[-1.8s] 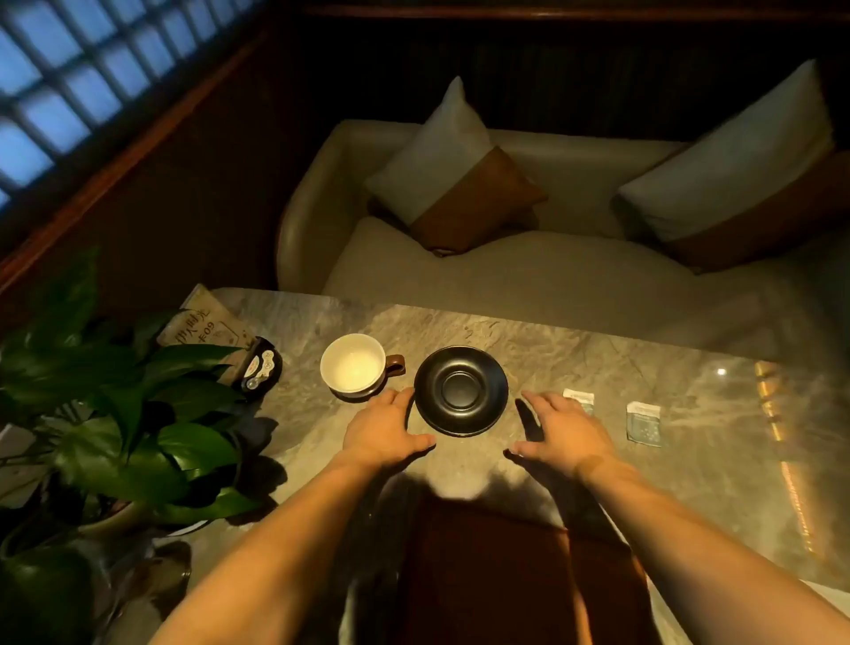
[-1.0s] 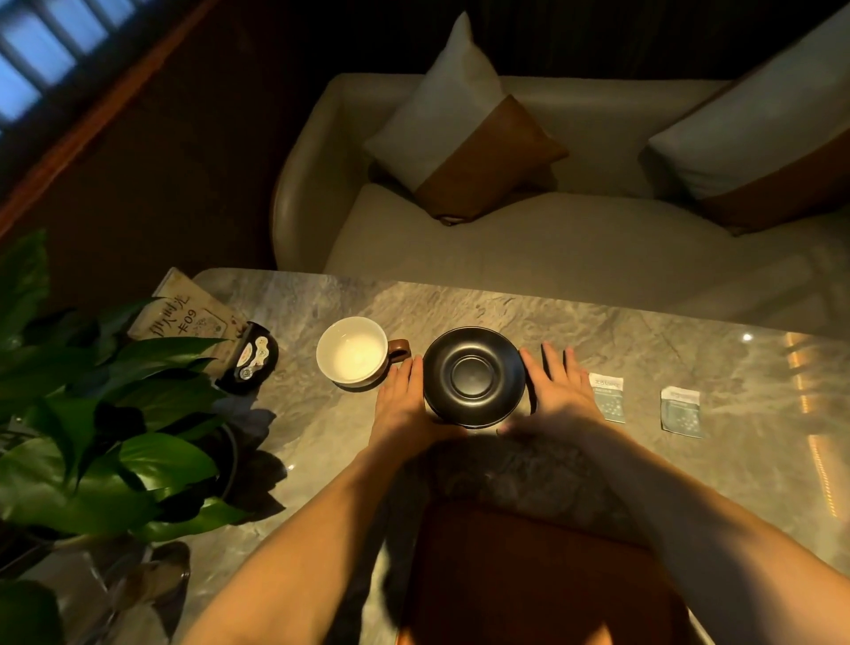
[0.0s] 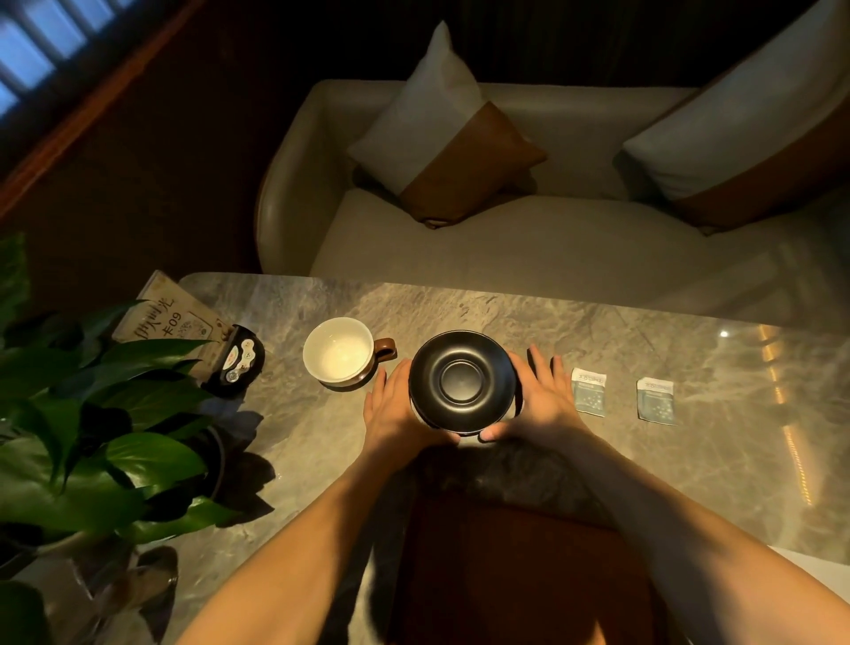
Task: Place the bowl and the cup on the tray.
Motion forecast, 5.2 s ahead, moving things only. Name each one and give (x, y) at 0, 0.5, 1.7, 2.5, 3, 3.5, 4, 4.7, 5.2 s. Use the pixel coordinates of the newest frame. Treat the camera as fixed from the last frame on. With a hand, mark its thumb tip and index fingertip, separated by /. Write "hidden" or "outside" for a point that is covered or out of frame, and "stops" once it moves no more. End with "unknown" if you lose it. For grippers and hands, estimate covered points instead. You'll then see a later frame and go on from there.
black saucer-like bowl: (462, 382) (467, 414) (464, 575) (463, 579) (462, 582) (468, 587) stops
left hand: (466, 439)/(432, 363) (467, 488)/(422, 385) outside/(405, 545) outside/(401, 566) outside/(395, 556) outside/(389, 553) (362, 478)/(346, 451) (346, 388)/(300, 331) (348, 388)/(315, 334)
right hand: (482, 437)/(509, 347) (485, 490)/(523, 380) outside/(532, 562) outside/(533, 569) outside/(537, 587) outside/(533, 572) (486, 476)/(496, 466) (394, 365)/(395, 331) (387, 345)/(386, 332)

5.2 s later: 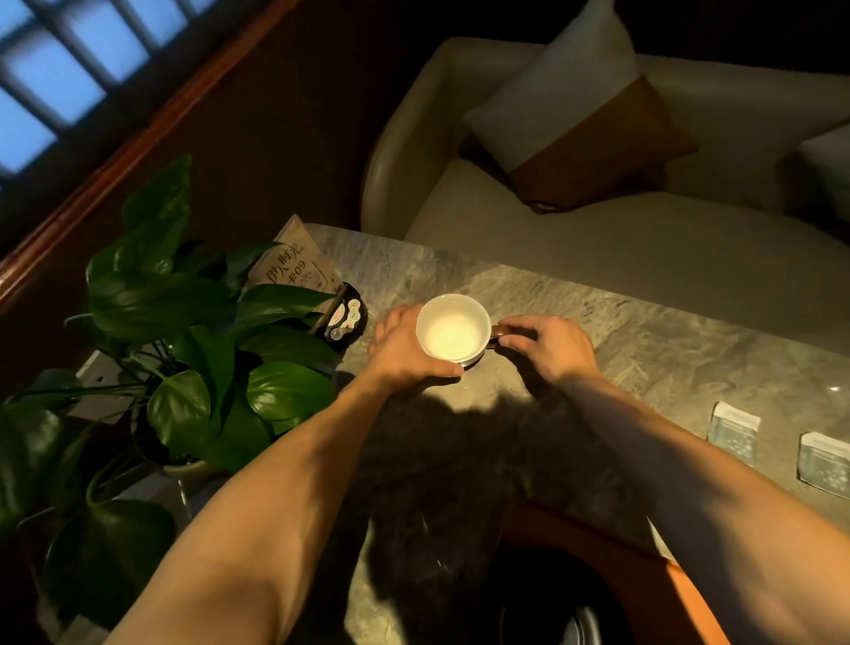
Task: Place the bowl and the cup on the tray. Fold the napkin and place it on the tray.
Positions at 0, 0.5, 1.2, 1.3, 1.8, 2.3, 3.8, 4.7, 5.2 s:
brown cup with white interior: (453, 330) (465, 338) (532, 470) (545, 502) (563, 596) outside outside stops
left hand: (457, 372)/(427, 307) (471, 383)/(442, 316) (534, 547)/(506, 420) (546, 587)/(519, 447) outside/(538, 535) outside/(540, 588) outside/(544, 590) outside outside
right hand: (503, 334)/(502, 319) (520, 350)/(516, 337) (606, 509)/(601, 485) (623, 552)/(618, 528) outside/(641, 626) outside outside outside outside

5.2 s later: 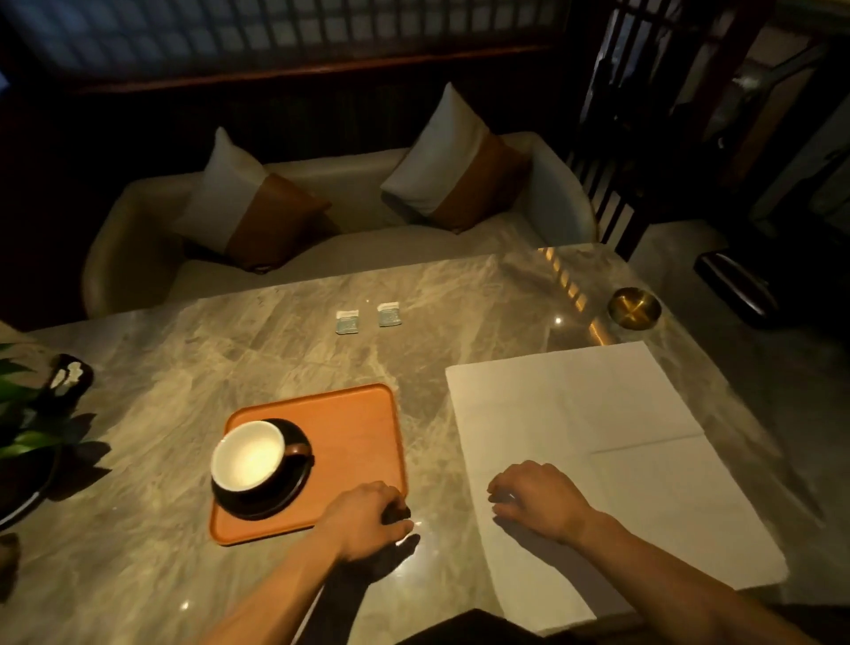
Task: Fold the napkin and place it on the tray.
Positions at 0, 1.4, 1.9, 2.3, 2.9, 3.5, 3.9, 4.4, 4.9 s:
white cloth napkin: (591, 459) (591, 459) (591, 459) (576, 466) (575, 460) (577, 444) (569, 432) (564, 419) (562, 416)
left hand: (413, 520)/(403, 508) (529, 616)/(524, 562) outside/(524, 596) (549, 624)/(527, 637) (516, 572)/(517, 571) (495, 484)/(500, 490) (473, 429)/(480, 433) (462, 383)/(469, 386) (456, 370)/(458, 376)
right hand: (495, 501)/(489, 489) (671, 581)/(643, 531) (784, 574)/(734, 547) (767, 550)/(745, 543) (741, 503)/(736, 508) (720, 436)/(715, 435) (686, 391)/(684, 391) (659, 351)/(657, 352) (639, 344)/(639, 346)

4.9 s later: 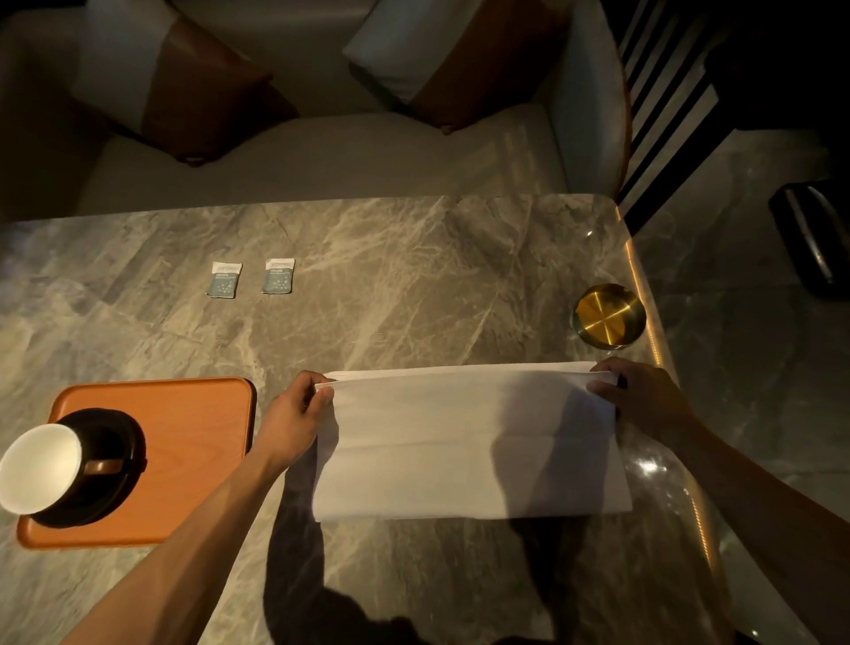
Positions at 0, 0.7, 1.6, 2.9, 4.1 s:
left hand: (327, 384)/(328, 391) (327, 375)/(328, 382) (336, 385)/(328, 384) (368, 457)/(362, 419) (337, 435)/(331, 440)
right hand: (589, 381)/(590, 380) (585, 368)/(586, 370) (578, 388)/(596, 370) (561, 460)/(573, 417) (588, 520)/(616, 424)

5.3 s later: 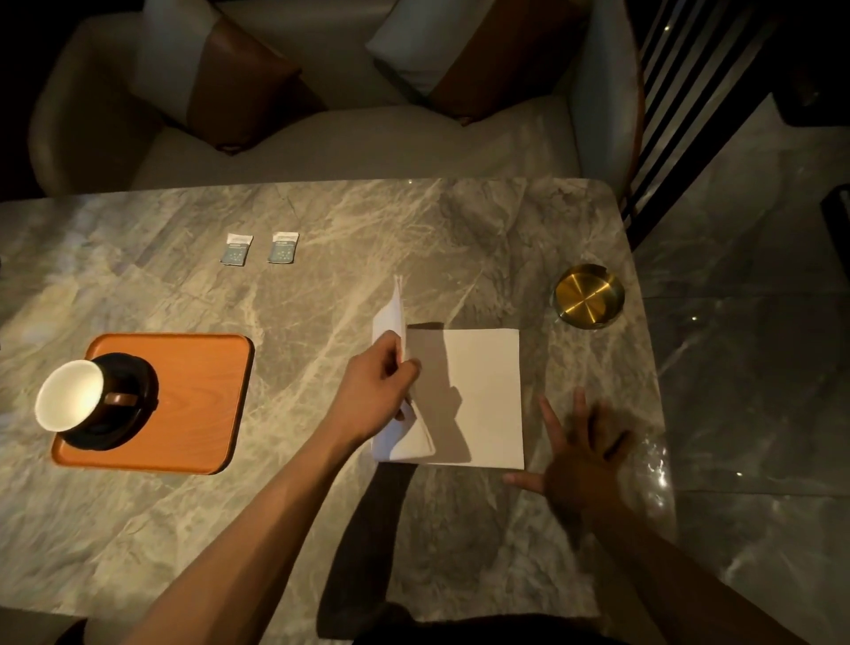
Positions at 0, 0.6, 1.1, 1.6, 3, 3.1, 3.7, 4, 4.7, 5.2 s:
white cloth napkin: (445, 395) (451, 396) (451, 395) (451, 396) (451, 396) (451, 396) (450, 398) (447, 398) (441, 429) (444, 435)
left hand: (410, 360)/(399, 369) (508, 385)/(493, 386) (505, 388)/(501, 384) (457, 400)/(452, 362) (409, 355)/(403, 321) (406, 351)/(402, 317) (404, 339)/(410, 328) (395, 342)/(396, 337) (366, 410)/(373, 403) (370, 461)/(374, 450)
right hand: (501, 476)/(539, 397) (501, 470)/(541, 398) (503, 473)/(545, 395) (454, 397)/(459, 364) (478, 368)/(496, 317) (489, 367)/(493, 317) (494, 365)/(500, 326) (499, 347)/(497, 338) (512, 412)/(510, 410) (517, 463)/(514, 450)

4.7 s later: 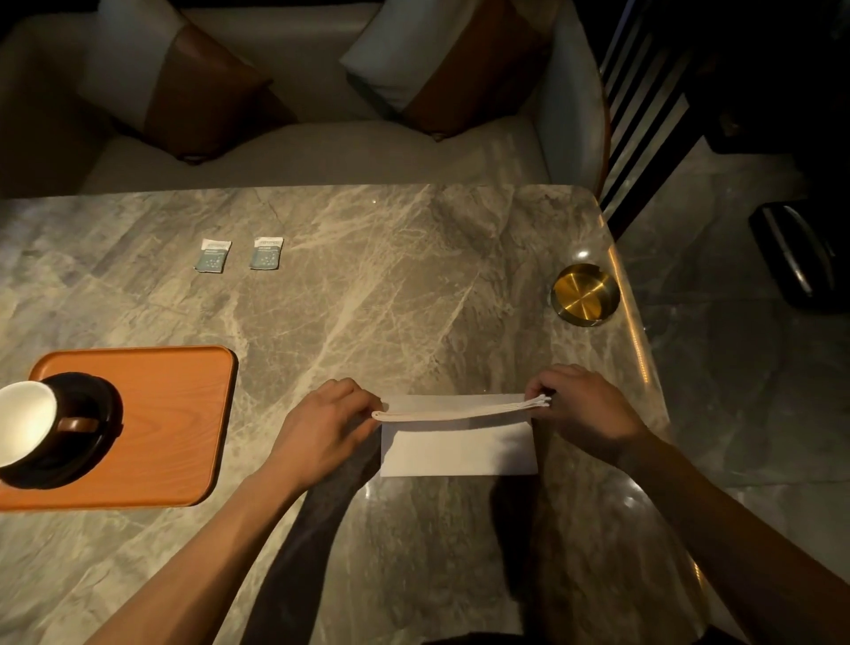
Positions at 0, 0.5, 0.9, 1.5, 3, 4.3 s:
white cloth napkin: (460, 432) (458, 440) (457, 444) (454, 441) (459, 443) (494, 433)
left hand: (379, 417)/(382, 410) (382, 474)/(383, 462) (384, 488)/(387, 473) (445, 443)/(436, 403) (390, 452)/(385, 447) (530, 430)/(519, 420)
right hand: (529, 410)/(527, 407) (534, 464)/(531, 451) (533, 475)/(529, 458) (461, 445)/(464, 404) (500, 469)/(516, 406) (514, 491)/(526, 426)

